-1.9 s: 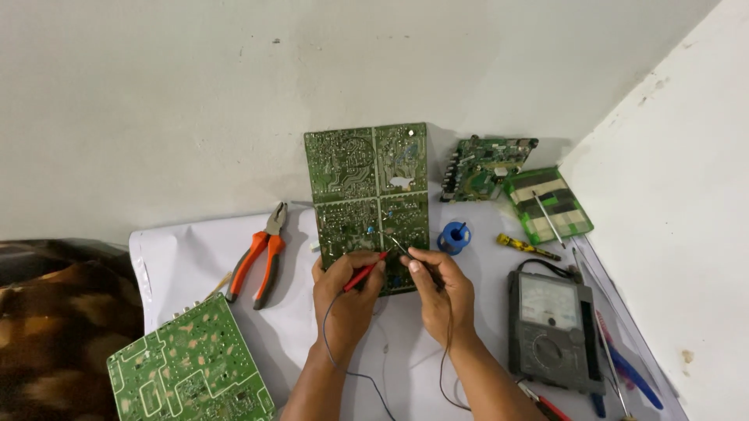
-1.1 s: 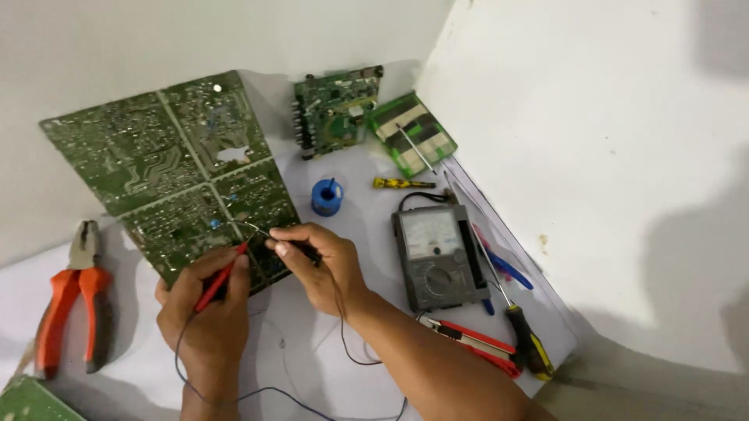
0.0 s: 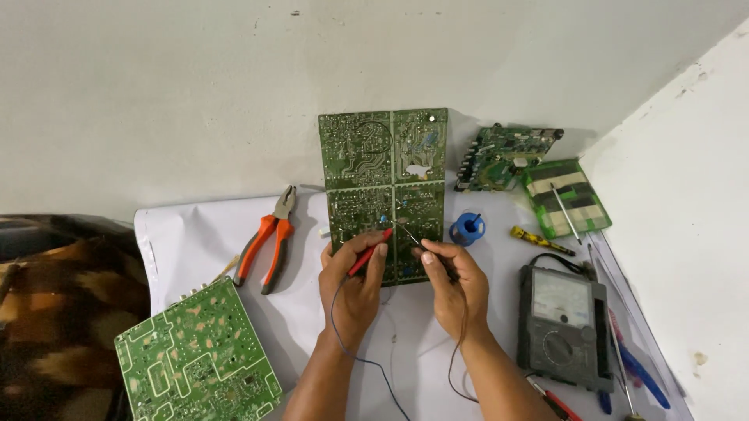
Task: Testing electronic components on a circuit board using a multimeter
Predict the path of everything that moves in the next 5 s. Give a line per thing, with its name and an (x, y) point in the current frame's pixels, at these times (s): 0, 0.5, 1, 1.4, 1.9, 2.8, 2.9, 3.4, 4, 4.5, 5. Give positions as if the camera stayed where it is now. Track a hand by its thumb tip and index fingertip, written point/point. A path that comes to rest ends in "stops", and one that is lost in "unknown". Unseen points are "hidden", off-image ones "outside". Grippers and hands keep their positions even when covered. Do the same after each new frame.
red multimeter probe: (369, 254) (371, 253) (370, 254) (369, 252) (371, 252) (373, 257) (373, 256) (370, 262) (395, 287) (489, 251) (499, 256)
black multimeter probe: (438, 261) (440, 260) (438, 261) (438, 258) (442, 261) (443, 260) (444, 260) (433, 271) (414, 307) (385, 297) (340, 277)
left hand: (383, 245)/(381, 238) (385, 247)/(383, 241) (384, 246)/(382, 239) (381, 246)/(378, 238) (383, 246)/(382, 240) (388, 249)/(385, 244) (389, 250)/(386, 243) (387, 251)/(384, 246) (420, 287)/(415, 265) (397, 310)/(391, 283) (330, 291)/(338, 273)
right hand: (428, 257)/(424, 242) (428, 256)/(424, 241) (427, 257)/(423, 243) (426, 254)/(422, 242) (430, 255)/(425, 242) (430, 254)/(430, 242) (427, 256)/(429, 243) (419, 268)/(423, 257) (404, 287)/(413, 260) (476, 244)/(464, 237) (484, 250)/(474, 236)

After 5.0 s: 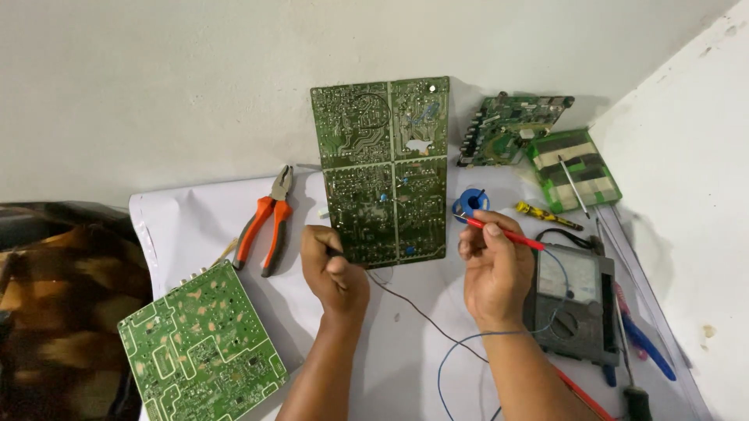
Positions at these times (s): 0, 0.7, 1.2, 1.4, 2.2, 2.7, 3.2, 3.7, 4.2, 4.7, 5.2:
red multimeter probe: (504, 233) (477, 244) (453, 244) (453, 243) (445, 239) (442, 236) (436, 237) (443, 234) stops
black multimeter probe: (341, 258) (344, 251) (362, 246) (361, 243) (367, 237) (369, 235) (368, 234) (369, 234) (373, 234) (372, 236) (380, 242)
left hand: (330, 274)/(339, 254) (350, 241)/(369, 218) (386, 227)/(380, 220) (385, 227)/(380, 223) (380, 227)/(376, 217) (379, 225)/(375, 215) (378, 226)/(376, 215) (380, 225)/(379, 214) (378, 225)/(378, 217) (383, 226)/(381, 216) (396, 235)/(396, 226)
right hand: (489, 226)/(478, 213) (461, 233)/(459, 228) (439, 235)/(441, 230) (439, 234)/(440, 230) (435, 234)/(432, 223) (432, 233)/(427, 221) (427, 236)/(423, 223) (432, 230)/(427, 216) (432, 230)/(429, 218) (439, 229)/(436, 215) (440, 230)/(435, 219)

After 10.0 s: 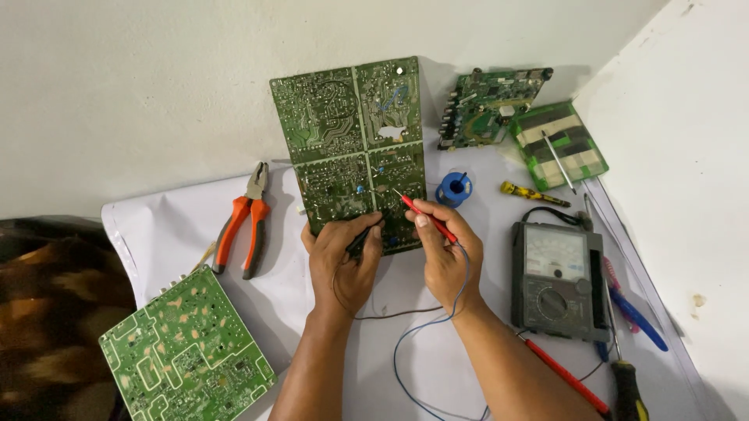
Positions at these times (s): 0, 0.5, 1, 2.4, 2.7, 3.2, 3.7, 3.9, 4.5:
red multimeter probe: (429, 219) (435, 217) (433, 216) (445, 220) stops
black multimeter probe: (363, 235) (367, 237) (370, 236) (373, 235) (374, 228) stops
right hand: (420, 217)/(415, 202) (427, 215)/(424, 199) (425, 214)/(421, 200) (436, 213)/(431, 207) (437, 217)/(434, 214) stops

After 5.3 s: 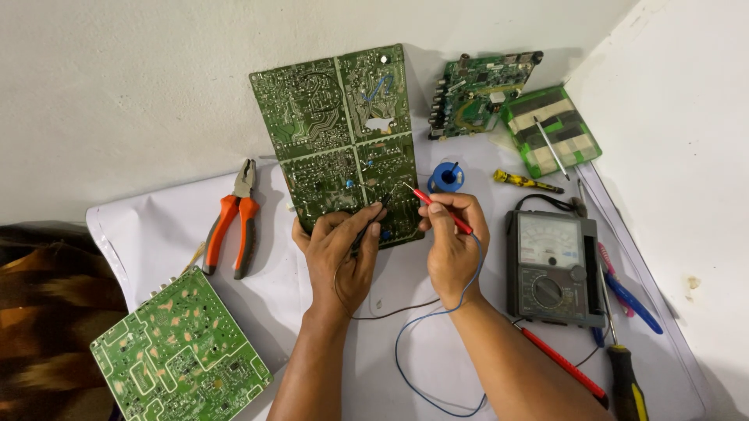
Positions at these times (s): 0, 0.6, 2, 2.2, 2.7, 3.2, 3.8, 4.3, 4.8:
red multimeter probe: (442, 212) (442, 211) (443, 211) (442, 211) (438, 215) (435, 216) (434, 216) (430, 209) (428, 207)
right hand: (432, 206)/(428, 201) (432, 205)/(428, 203) (432, 205)/(428, 202) (432, 205)/(428, 203) (427, 208)/(424, 206) (424, 209)/(420, 207) (423, 208)/(418, 206) (421, 206)/(418, 195) (420, 204)/(415, 192)

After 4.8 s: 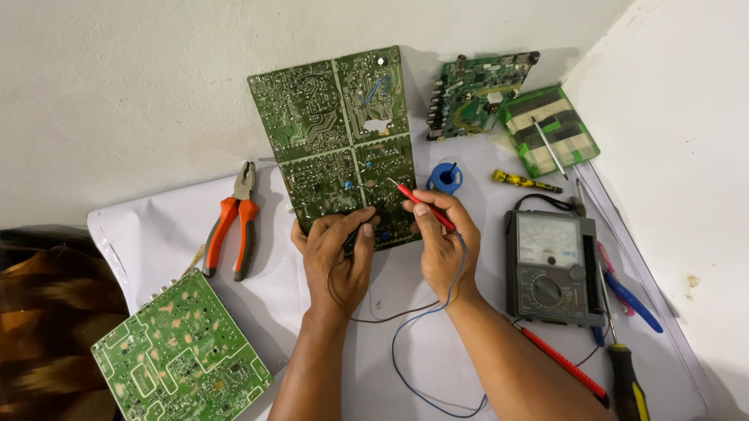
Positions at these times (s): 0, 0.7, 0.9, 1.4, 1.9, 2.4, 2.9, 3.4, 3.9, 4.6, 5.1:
red multimeter probe: (426, 207) (425, 208) (425, 208) (422, 211) (419, 211) (417, 211) (423, 215) (420, 218) stops
black multimeter probe: (360, 228) (361, 228) (361, 228) (349, 231) (350, 229) stops
left hand: (366, 224)/(370, 209) (366, 224)/(372, 208) (365, 223)/(371, 209) (354, 225)/(361, 214) (354, 224)/(361, 213) (354, 224)/(361, 212) (351, 222)/(356, 206) (353, 221)/(355, 204) (354, 220)/(356, 204) (348, 224)/(355, 210) (348, 224)/(355, 210)
right hand: (417, 205)/(413, 192) (417, 205)/(413, 193) (418, 206)/(413, 194) (413, 208)/(408, 199) (409, 208)/(404, 200) (409, 210)/(404, 198) (415, 211)/(409, 206) (413, 215)/(406, 208) (414, 215)/(405, 208) stops

